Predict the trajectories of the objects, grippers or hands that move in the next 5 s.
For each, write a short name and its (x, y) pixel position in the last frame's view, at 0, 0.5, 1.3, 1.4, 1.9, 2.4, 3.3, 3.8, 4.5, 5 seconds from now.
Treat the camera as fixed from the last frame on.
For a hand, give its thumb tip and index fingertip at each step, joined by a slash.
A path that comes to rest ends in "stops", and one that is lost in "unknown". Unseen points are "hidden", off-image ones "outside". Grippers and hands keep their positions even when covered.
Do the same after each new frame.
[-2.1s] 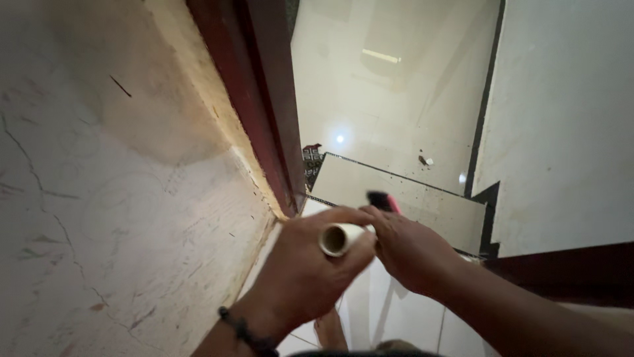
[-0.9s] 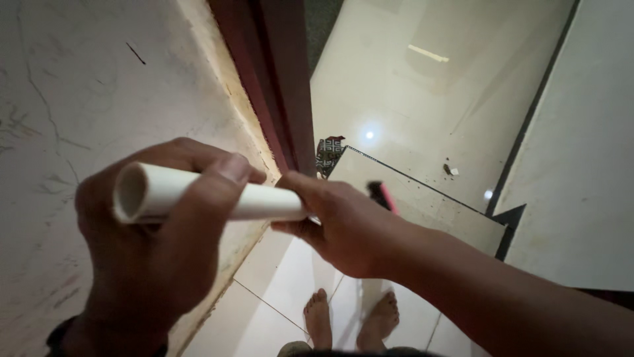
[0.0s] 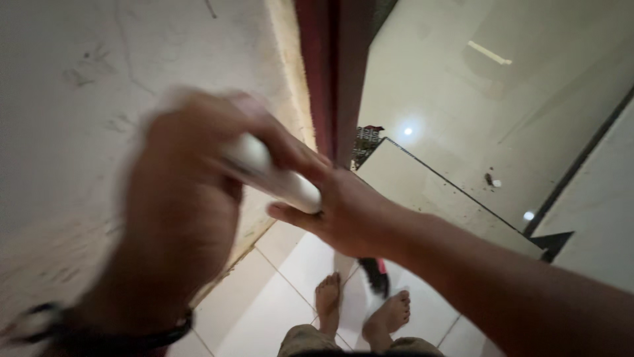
broom with white handle and red-and-black head: (309, 197) (346, 217) (347, 249) (343, 243) (218, 257) (181, 267) (291, 247) (273, 254) (314, 225) (272, 225)
left hand: (268, 120)/(297, 163) (299, 213)/(308, 240) (322, 263)/(333, 250) (308, 260)/(317, 250) (132, 262)/(157, 264) outside/(48, 283) (236, 269)/(256, 260) (222, 252)/(246, 257) (280, 212)/(301, 215) (209, 204)/(240, 216)
right hand: (272, 213)/(274, 181) (326, 233)/(322, 217) (342, 259)/(338, 246) (336, 255)/(331, 243) (220, 278)/(219, 266) (209, 286)/(215, 280) (288, 263)/(284, 251) (271, 264)/(279, 267) (298, 244)/(309, 238) (260, 253)/(267, 246)

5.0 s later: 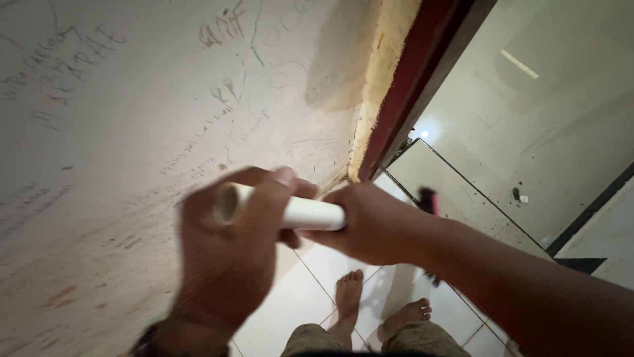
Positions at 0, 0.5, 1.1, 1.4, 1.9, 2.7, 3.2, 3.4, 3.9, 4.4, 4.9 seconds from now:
broom with white handle and red-and-black head: (335, 217) (397, 250) (357, 225) (375, 219) (378, 225) (449, 262) (465, 268) (498, 286) (582, 295) outside (583, 321)
left hand: (290, 188)/(312, 205) (398, 250)/(402, 240) (349, 214)/(356, 220) (349, 213)/(361, 212) (376, 219)/(379, 209) (477, 271)/(465, 257) (497, 265)/(487, 267) (538, 295)/(516, 279) outside outside outside/(628, 316)
right hand: (313, 242)/(316, 237) (388, 264)/(381, 252) (338, 239)/(337, 229) (356, 235)/(352, 214) (366, 234)/(356, 221) (434, 270)/(425, 254) (433, 276)/(427, 269) (459, 287)/(455, 271) (513, 280)/(519, 294) (564, 243)/(563, 244) (527, 296)/(525, 300)

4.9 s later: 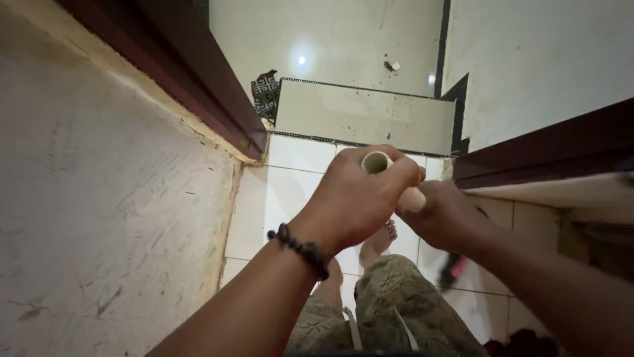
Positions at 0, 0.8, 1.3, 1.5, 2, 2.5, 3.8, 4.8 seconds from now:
broom with white handle and red-and-black head: (414, 200) (433, 215) (563, 229) (545, 231) (419, 222) (397, 224) (213, 304) outside
left hand: (413, 167)/(415, 185) (414, 176)/(424, 192) (601, 220)/(578, 226) (593, 228)/(571, 232) (413, 172)/(417, 190) (403, 198)/(395, 209) (46, 335)/(101, 326) outside
right hand: (384, 202)/(393, 202) (413, 224)/(415, 227) (520, 229)/(510, 205) (517, 233)/(502, 206) (396, 238)/(413, 240) (375, 234)/(389, 240) (217, 301)/(235, 284) outside

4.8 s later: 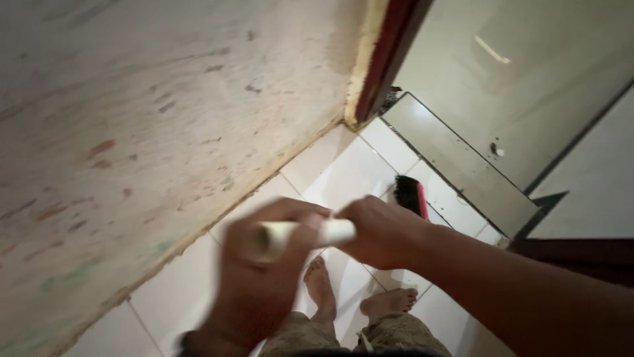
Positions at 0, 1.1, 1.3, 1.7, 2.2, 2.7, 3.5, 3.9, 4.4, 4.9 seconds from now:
broom with white handle and red-and-black head: (345, 231) (292, 231) (252, 234) (74, 311) (324, 213) (320, 206) (245, 226) outside outside (199, 248)
left hand: (312, 227)/(326, 223) (252, 253)/(261, 241) (172, 260)/(200, 250) outside (310, 238)/(305, 215) (287, 228)/(298, 214) (134, 256)/(172, 247) outside outside (116, 295)/(154, 272)
right hand: (336, 246)/(343, 243) (300, 244)/(291, 232) (254, 254)/(280, 237) (94, 330)/(156, 308) (325, 219)/(317, 209) (317, 226)/(314, 209) (261, 237)/(267, 211) outside outside (232, 244)/(235, 233)

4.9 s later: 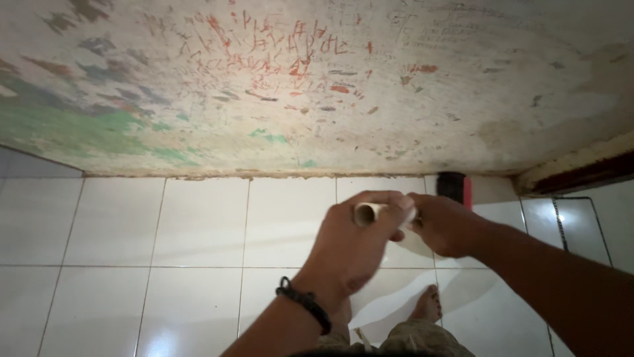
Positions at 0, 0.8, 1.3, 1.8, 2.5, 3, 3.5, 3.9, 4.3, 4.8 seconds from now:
broom with white handle and red-and-black head: (408, 212) (369, 216) (315, 159) (336, 181) (407, 210) (393, 220) (289, 195) (126, 146) outside outside
left hand: (404, 203)/(404, 206) (353, 206)/(357, 209) (233, 94)/(253, 108) (324, 141)/(328, 149) (387, 208)/(389, 212) (380, 232)/(374, 244) (254, 187)/(272, 205) (72, 124)/(100, 156) outside outside
right hand: (402, 226)/(401, 219) (369, 230)/(370, 218) (305, 182)/(307, 170) (338, 201)/(335, 190) (393, 227)/(414, 201) (381, 237)/(385, 210) (281, 210)/(297, 195) (140, 161)/(149, 142) outside outside

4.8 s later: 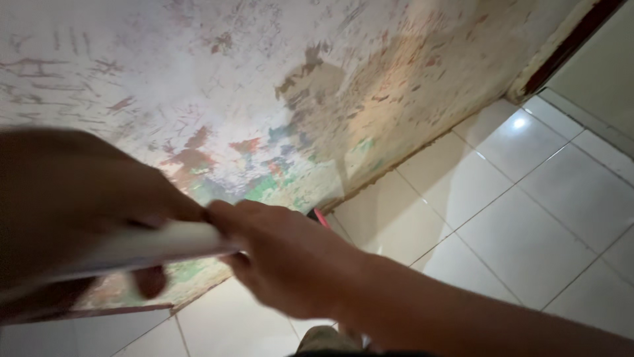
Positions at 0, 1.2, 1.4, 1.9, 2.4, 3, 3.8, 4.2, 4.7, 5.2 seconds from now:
broom with white handle and red-and-black head: (220, 238) (240, 228) (243, 246) (385, 204) (334, 212) (221, 274) (362, 243) (326, 243) (328, 259) (361, 229)
left hand: (243, 204)/(256, 219) (210, 186)/(250, 225) (203, 252)/(247, 239) (365, 230)/(354, 228) (295, 230)/(287, 245) (236, 273)/(234, 283) (356, 268)/(358, 263) (292, 277)/(301, 273) (305, 266)/(304, 267) (341, 230)/(339, 244)
right hand: (219, 250)/(213, 230) (263, 251)/(248, 219) (278, 268)/(265, 246) (385, 243)/(357, 219) (322, 240)/(310, 216) (238, 297)/(228, 268) (356, 278)/(349, 245) (318, 277)/(310, 233) (328, 276)/(325, 257) (345, 248)/(348, 223)

